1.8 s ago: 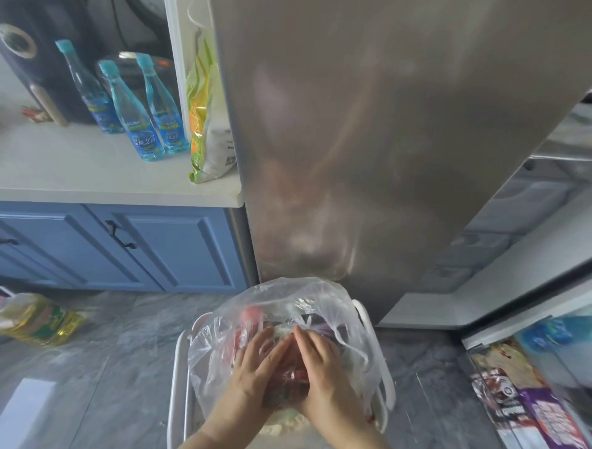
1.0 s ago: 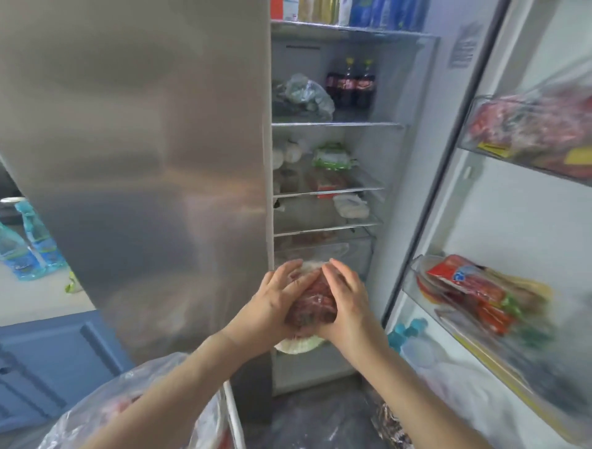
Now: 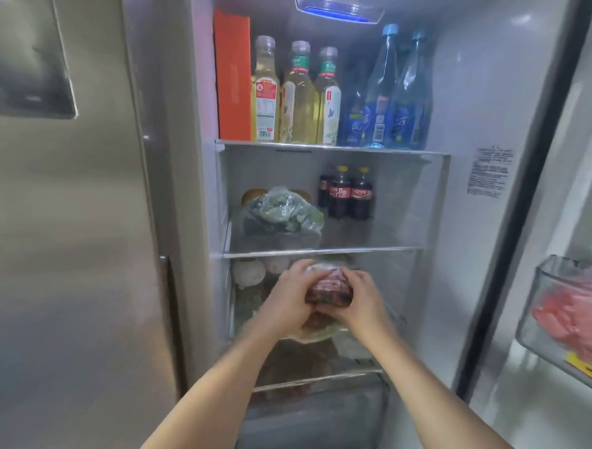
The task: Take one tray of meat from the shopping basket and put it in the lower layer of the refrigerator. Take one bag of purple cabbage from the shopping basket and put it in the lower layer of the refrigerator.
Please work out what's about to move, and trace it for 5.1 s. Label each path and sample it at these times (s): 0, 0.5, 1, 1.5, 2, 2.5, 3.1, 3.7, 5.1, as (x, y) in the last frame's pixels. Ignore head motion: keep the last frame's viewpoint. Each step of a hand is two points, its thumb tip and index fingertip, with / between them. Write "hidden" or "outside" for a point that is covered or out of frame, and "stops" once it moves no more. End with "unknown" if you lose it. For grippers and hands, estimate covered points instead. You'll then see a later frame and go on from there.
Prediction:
plastic-wrapped tray of meat: (324, 296) (287, 299) (281, 291) stops
left hand: (313, 299)/(332, 266) (284, 303)/(279, 280) (282, 298)/(273, 281) (289, 321)/(285, 301) (294, 441)/(294, 400) outside outside outside unknown
right hand: (313, 307)/(333, 271) (286, 310)/(293, 283) (287, 312)/(283, 307) (294, 330)/(301, 298) (305, 419)/(325, 367) outside outside outside unknown

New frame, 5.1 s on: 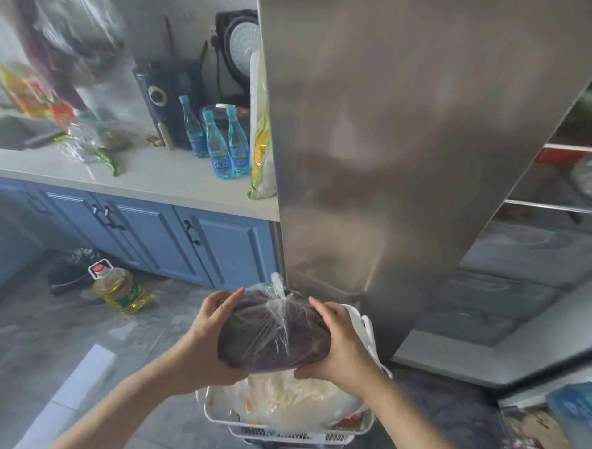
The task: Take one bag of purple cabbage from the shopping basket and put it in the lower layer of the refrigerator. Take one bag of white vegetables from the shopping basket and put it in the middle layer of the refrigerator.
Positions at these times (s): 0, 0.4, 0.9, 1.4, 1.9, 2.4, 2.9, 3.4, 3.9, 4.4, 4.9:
bag of purple cabbage: (275, 331) (363, 306) outside outside outside outside outside outside outside hidden hidden
left hand: (246, 375)/(243, 287) (337, 355)/(323, 251) outside outside outside outside outside outside (396, 370)/(393, 328) (271, 375)/(276, 340) (281, 353)/(281, 319)
right hand: (294, 378)/(309, 298) (388, 365)/(405, 272) outside outside outside outside outside outside (418, 346)/(450, 302) (291, 374)/(309, 332) (308, 370)/(321, 332)

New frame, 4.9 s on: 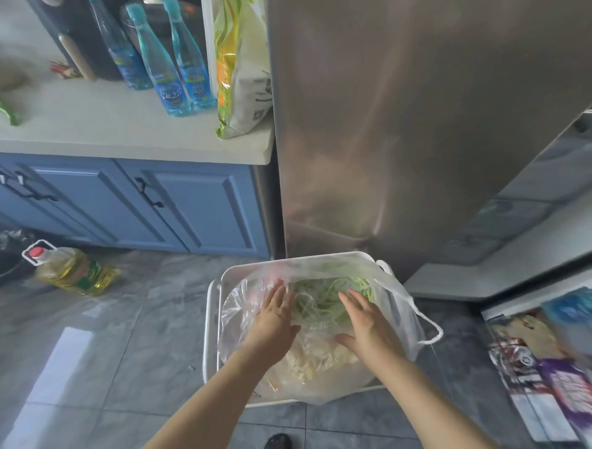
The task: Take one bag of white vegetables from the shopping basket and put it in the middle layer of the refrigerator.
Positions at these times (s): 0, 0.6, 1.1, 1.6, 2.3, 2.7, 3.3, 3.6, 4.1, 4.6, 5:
bag of white vegetables: (313, 355) (313, 355) (332, 357) (326, 365) (332, 375) (336, 367) (327, 365) (327, 366) (325, 367) (328, 362) (325, 371)
left hand: (298, 319)/(291, 281) (337, 336)/(324, 308) (330, 393)/(323, 337) (326, 402)/(303, 342) (337, 368)/(311, 374) (329, 385)/(308, 359) (303, 353)/(299, 346) (307, 357)/(300, 350) (312, 328)/(317, 326) (295, 348)/(295, 352) (344, 364)/(328, 305)
right hand: (333, 333)/(340, 288) (341, 349)/(350, 299) (343, 381)/(342, 317) (350, 394)/(346, 330) (332, 343)/(332, 332) (361, 377)/(350, 333) (348, 374)/(349, 339) (349, 368)/(355, 347) (330, 355)/(327, 325) (352, 343)/(350, 349) (325, 323)/(327, 332)

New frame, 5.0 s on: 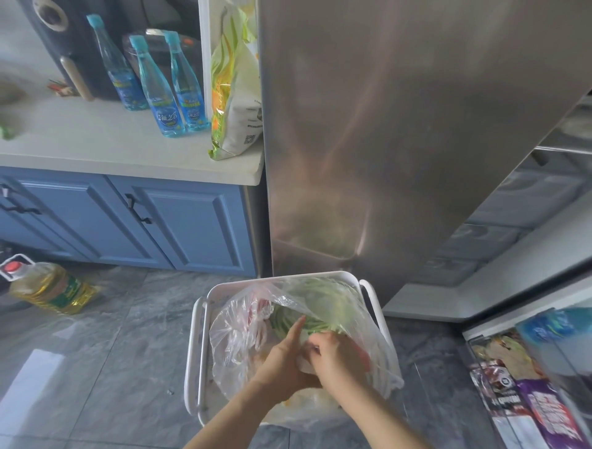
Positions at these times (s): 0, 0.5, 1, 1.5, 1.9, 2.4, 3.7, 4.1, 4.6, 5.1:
bag of white vegetables: (306, 387) (298, 365) (301, 381) (305, 377) (357, 309) outside outside outside outside outside
left hand: (326, 382)/(312, 322) (293, 344)/(285, 353) (305, 340)/(304, 343) (299, 327)/(298, 342) (337, 249)/(345, 282) (554, 244)/(546, 277) outside outside outside outside
right hand: (308, 341)/(310, 350) (288, 391)/(302, 321) (284, 369)/(293, 310) (296, 363)/(307, 331) (357, 349)/(355, 310) outside outside outside outside outside

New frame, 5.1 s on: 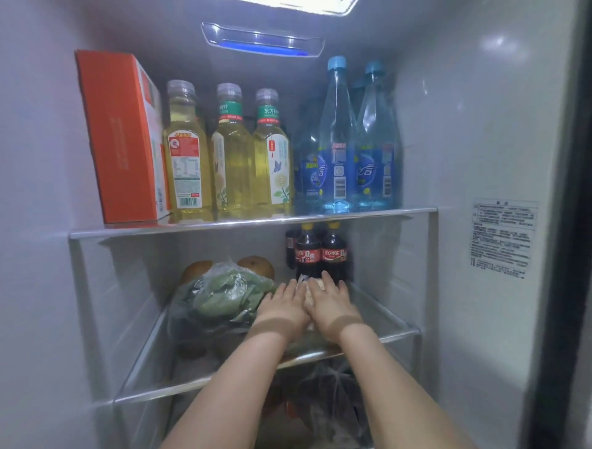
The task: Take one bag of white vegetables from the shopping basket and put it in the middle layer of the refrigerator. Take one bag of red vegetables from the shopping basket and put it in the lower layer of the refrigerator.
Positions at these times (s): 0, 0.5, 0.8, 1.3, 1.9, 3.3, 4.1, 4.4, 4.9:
left hand: (307, 309)/(302, 276) (299, 316)/(302, 288) (309, 376)/(299, 329) outside unknown
right hand: (309, 304)/(309, 276) (306, 298)/(308, 281) (314, 359)/(323, 325) outside unknown

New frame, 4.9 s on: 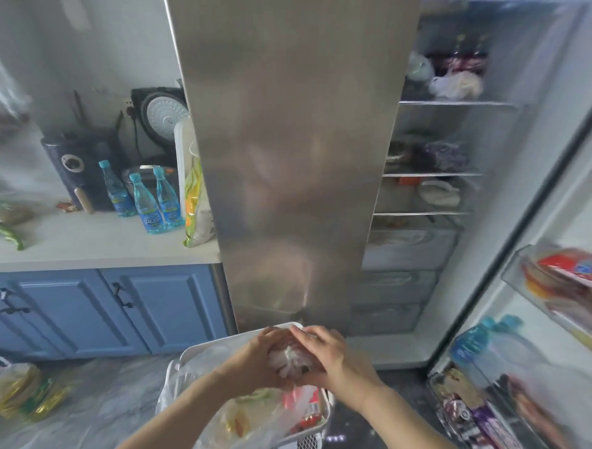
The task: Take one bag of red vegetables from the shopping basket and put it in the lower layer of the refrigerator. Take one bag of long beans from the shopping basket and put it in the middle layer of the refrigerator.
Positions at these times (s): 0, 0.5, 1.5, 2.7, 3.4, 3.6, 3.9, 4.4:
bag of red vegetables: (292, 358) (426, 307) (455, 152) (390, 160) stops
left hand: (293, 390)/(295, 334) (444, 334)/(432, 290) (465, 163)/(470, 143) (397, 160)/(398, 139) (395, 159)/(394, 138) (406, 168)/(404, 145) (431, 173)/(427, 146) (427, 264)/(424, 234)
right hand: (293, 379)/(290, 323) (429, 321)/(432, 264) (457, 156)/(461, 123) (401, 177)/(397, 151) (406, 168)/(402, 149) (417, 165)/(416, 146) (435, 170)/(439, 146) (434, 258)/(435, 227)

